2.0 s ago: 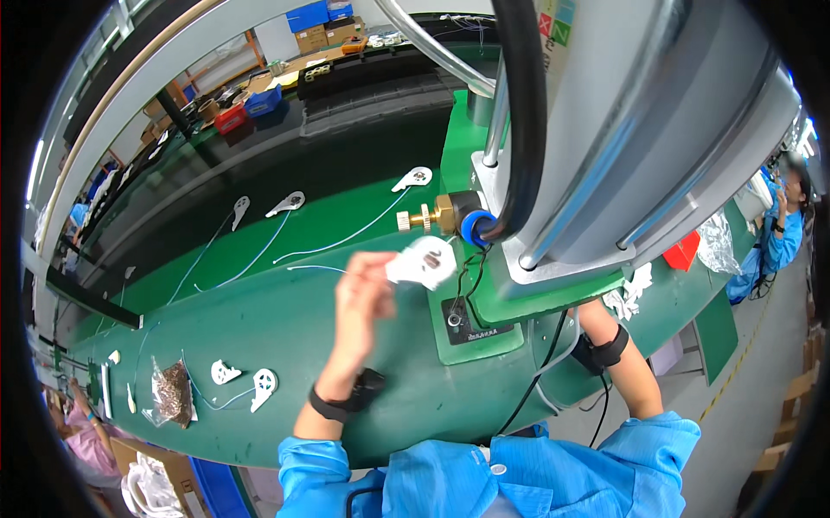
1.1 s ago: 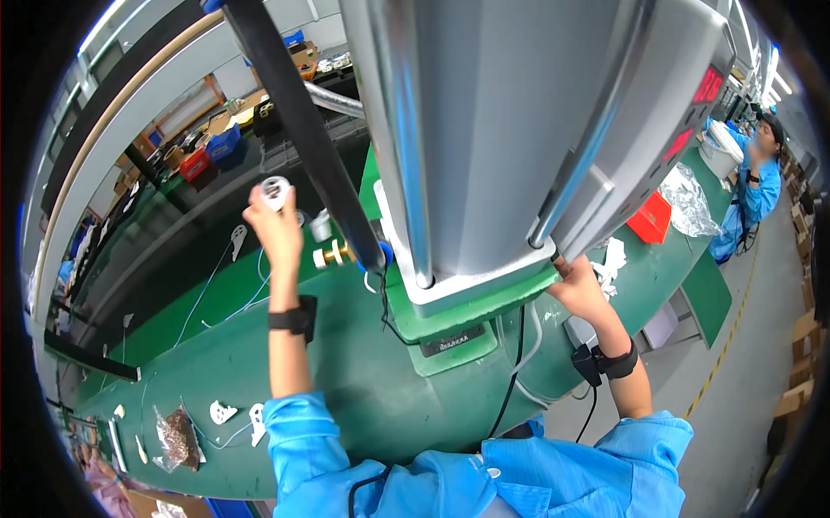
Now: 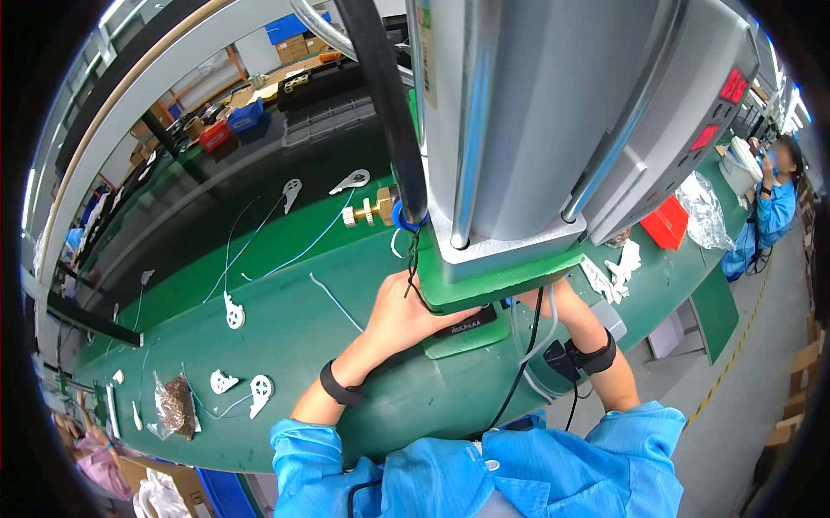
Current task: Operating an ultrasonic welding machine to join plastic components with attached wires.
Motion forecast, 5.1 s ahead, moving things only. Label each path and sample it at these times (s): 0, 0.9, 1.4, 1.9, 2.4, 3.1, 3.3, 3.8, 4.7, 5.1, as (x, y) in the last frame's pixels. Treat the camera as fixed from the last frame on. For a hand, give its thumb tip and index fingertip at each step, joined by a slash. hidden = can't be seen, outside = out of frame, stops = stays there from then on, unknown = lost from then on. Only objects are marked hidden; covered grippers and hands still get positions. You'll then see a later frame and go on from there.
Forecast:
white plastic part with wire: (233, 311) (233, 311) (233, 311) (233, 311) (233, 311) (233, 311) (233, 311) (233, 311) (360, 167) hidden
white plastic part with wire: hidden hidden (446, 312) (444, 314) (350, 228) (246, 210) stops
white plastic part with wire: (292, 192) (292, 192) (292, 192) (292, 192) (292, 192) (292, 192) (411, 145) (369, 240) (374, 271) (380, 281)
white plastic part with wire: (351, 180) (351, 180) (351, 180) hidden hidden hidden hidden (319, 329) hidden hidden
left hand: (472, 311)/(451, 275) (474, 325)/(447, 285) (477, 327)/(448, 260) (448, 319)/(435, 297) (343, 246)/(339, 233) (399, 229)/(390, 224) (390, 222)/(386, 220) (314, 417)/(315, 424) (350, 158)/(341, 152) (389, 311)/(393, 282)
right hand: (497, 287)/(498, 255) (480, 296)/(473, 281) (599, 306)/(622, 271) (600, 297)/(622, 258) (612, 309)/(629, 273) (617, 323)/(633, 289) (617, 323)/(633, 290) (606, 321)/(621, 288) (602, 326)/(615, 294) (608, 320)/(620, 289)

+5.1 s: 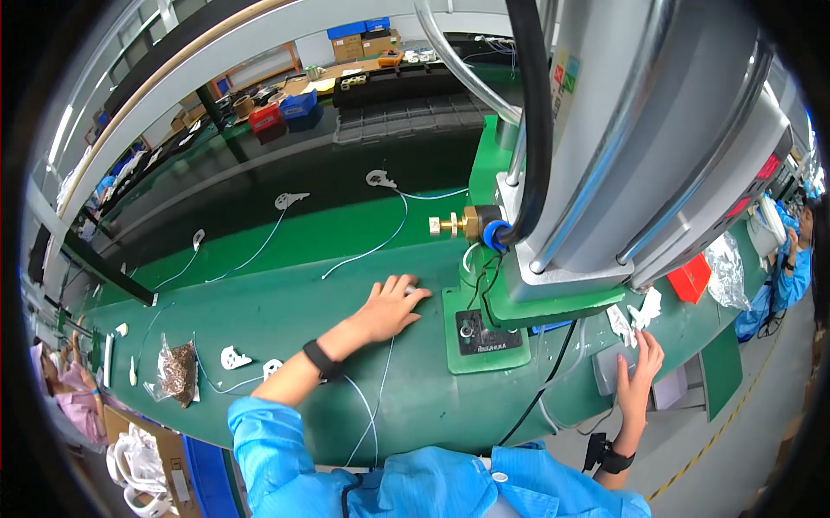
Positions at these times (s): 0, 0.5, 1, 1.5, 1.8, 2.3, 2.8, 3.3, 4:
white plastic part with wire: (411, 290) (390, 325) (486, 327) (495, 329) (498, 328) (501, 332) (484, 331) (484, 327) (357, 187)
left hand: (416, 321)/(424, 293) (405, 346)/(395, 306) (498, 341)/(490, 297) (504, 342)/(500, 300) (503, 342)/(499, 301) (505, 342)/(496, 307) (461, 344)/(459, 313) (458, 322)/(463, 312) (336, 192)/(337, 190)
right hand: (622, 360)/(637, 332) (582, 325)/(583, 308) (554, 294)/(558, 292) (562, 287)/(564, 273) (527, 310)/(531, 288) (504, 316)/(504, 297) (622, 348)/(647, 316) (605, 333)/(617, 298) (557, 293)/(550, 272)

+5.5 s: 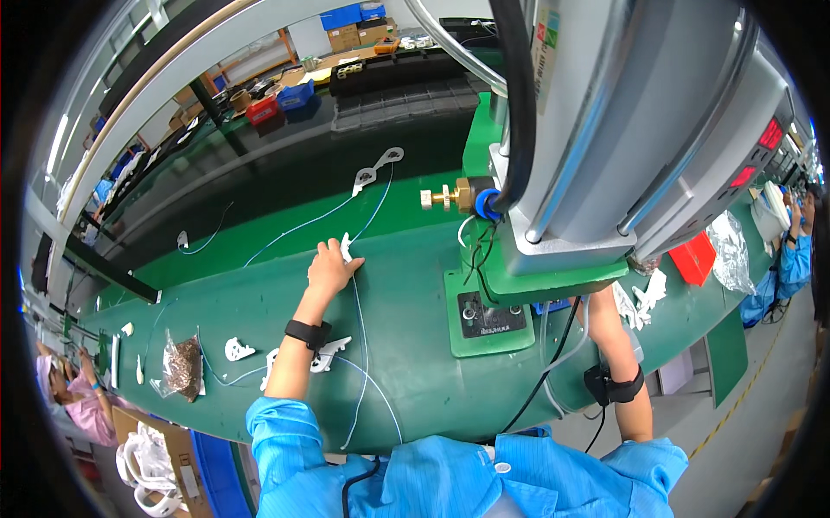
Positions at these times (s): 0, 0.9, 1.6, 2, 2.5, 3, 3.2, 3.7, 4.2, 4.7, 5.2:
white plastic part with wire: (345, 247) hidden (374, 340) stops
white plastic part with wire: (363, 179) (411, 167) hidden hidden hidden (488, 306) (481, 308) (485, 311) (399, 220) (394, 121) (394, 121)
white plastic part with wire: (183, 240) (183, 240) (183, 240) (183, 240) (183, 240) (183, 240) (183, 240) (183, 240) (183, 240) (268, 200) (297, 189)
left hand: (360, 261)/(335, 249) (411, 179)/(392, 162) (485, 317)/(480, 276) (501, 323)/(496, 280) (501, 326)/(488, 283) (481, 310)/(471, 282) (474, 314)/(467, 300) (479, 305)/(474, 299) (379, 219)/(378, 215) (320, 181)/(290, 194) (315, 202)/(307, 194)
right hand: (577, 293)/(574, 288) (590, 317)/(592, 309) (558, 308)/(558, 295) (545, 306)/(546, 284) (513, 296)/(505, 281) (634, 312)/(656, 285) (619, 312)/(644, 285) (579, 276)/(577, 264) (557, 277)/(554, 265) (594, 296)/(593, 285) (588, 298)/(587, 282)

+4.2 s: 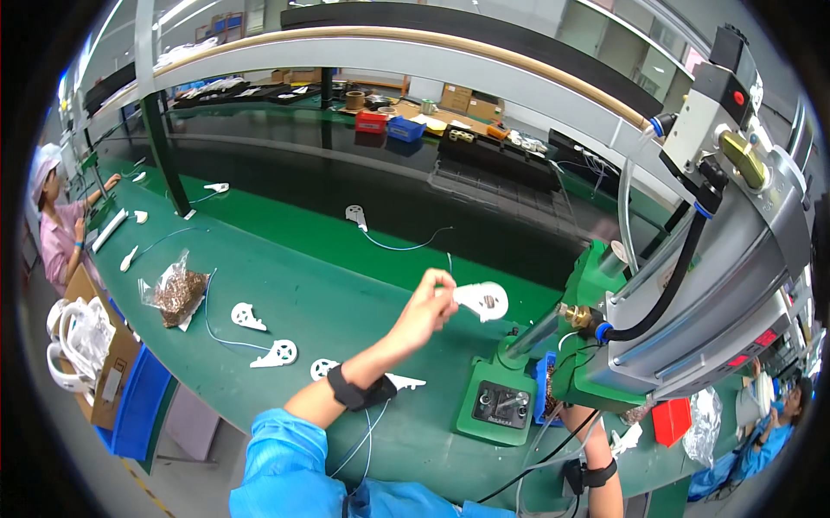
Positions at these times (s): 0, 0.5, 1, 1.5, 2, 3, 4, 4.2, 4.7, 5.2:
white plastic part with wire: (482, 300) (510, 217) (510, 217) (510, 217) hidden hidden hidden hidden hidden hidden
white plastic part with wire: (355, 216) (371, 219) (378, 221) (509, 365) (505, 403) (490, 397) (498, 399) stops
left hand: (456, 288)/(454, 284) (395, 219)/(363, 214) (378, 233)/(375, 222) (491, 372)/(497, 345) (504, 408)/(511, 382) (494, 404)/(511, 374) (491, 404)/(488, 388) (496, 404)/(493, 389) (498, 404)/(491, 387) (494, 400)/(498, 378)
right hand: (554, 398)/(556, 388) (579, 425)/(581, 415) (573, 425)/(577, 412) (569, 408)/(577, 389) (590, 410)/(592, 402) (603, 456)/(635, 435) (638, 462)/(671, 447) (593, 466)/(626, 454) (602, 457)/(627, 439) (566, 425)/(568, 414)

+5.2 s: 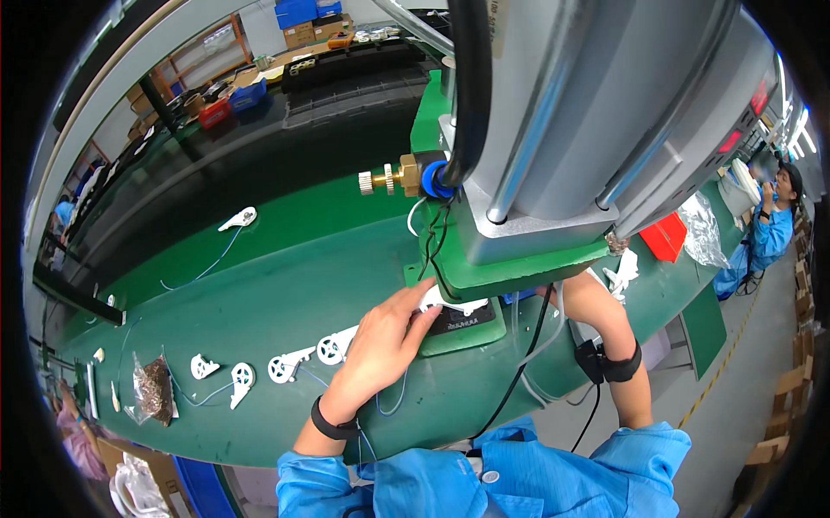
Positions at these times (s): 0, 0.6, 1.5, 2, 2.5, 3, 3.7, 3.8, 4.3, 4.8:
white plastic part with wire: (453, 302) (374, 177) hidden hidden hidden hidden hidden hidden hidden hidden
white plastic part with wire: (239, 219) (239, 219) (467, 311) (472, 303) (470, 305) (469, 308) (457, 306) (456, 306) (449, 306) (449, 306)
left hand: (434, 313)/(429, 285) (322, 196)/(307, 173) (476, 326)/(462, 286) (479, 312)/(466, 270) (480, 313)/(466, 276) (476, 318)/(461, 284) (481, 318)/(460, 288) (480, 317)/(459, 287) (438, 311)/(409, 277) (340, 346)/(330, 328)
right hand: (548, 291)/(543, 277) (519, 260)/(513, 251) (571, 280)/(570, 273) (563, 290)/(566, 280) (555, 283)/(556, 271) (513, 289)/(513, 268) (493, 300)/(482, 278) (544, 293)/(539, 263) (590, 308)/(610, 274) (554, 332)/(554, 295)

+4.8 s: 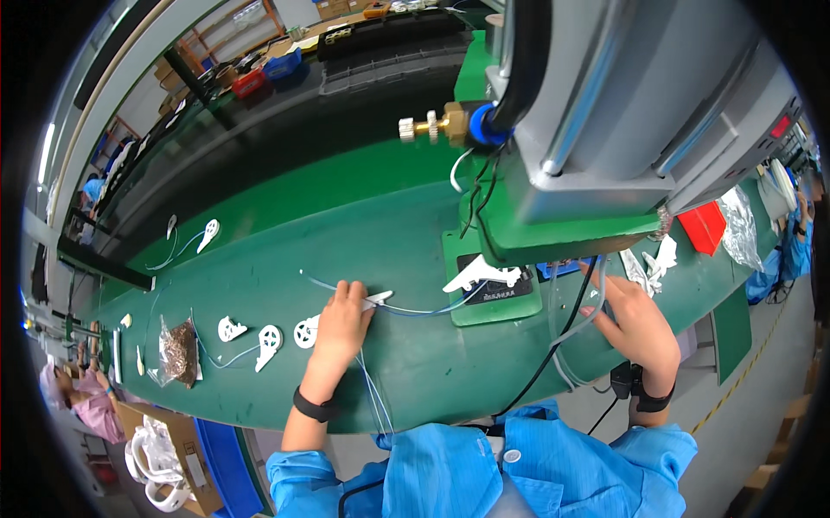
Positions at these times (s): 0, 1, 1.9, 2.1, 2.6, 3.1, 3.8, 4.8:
white plastic part with wire: (367, 303) (305, 114) (418, 295) (424, 298) hidden hidden hidden (482, 271)
left hand: (371, 311)/(362, 292) (290, 103)/(291, 88) (410, 317)/(395, 282) (418, 322)/(403, 280) (439, 266)/(442, 232) (512, 290)/(500, 246) (513, 287)/(494, 262) (461, 263)/(466, 263)
right hand: (590, 312)/(592, 272) (589, 300)/(593, 268) (568, 245)/(562, 235) (565, 246)/(561, 240) (595, 221)/(593, 213) (586, 243)/(580, 230) (548, 275)/(543, 229) (601, 289)/(601, 248)

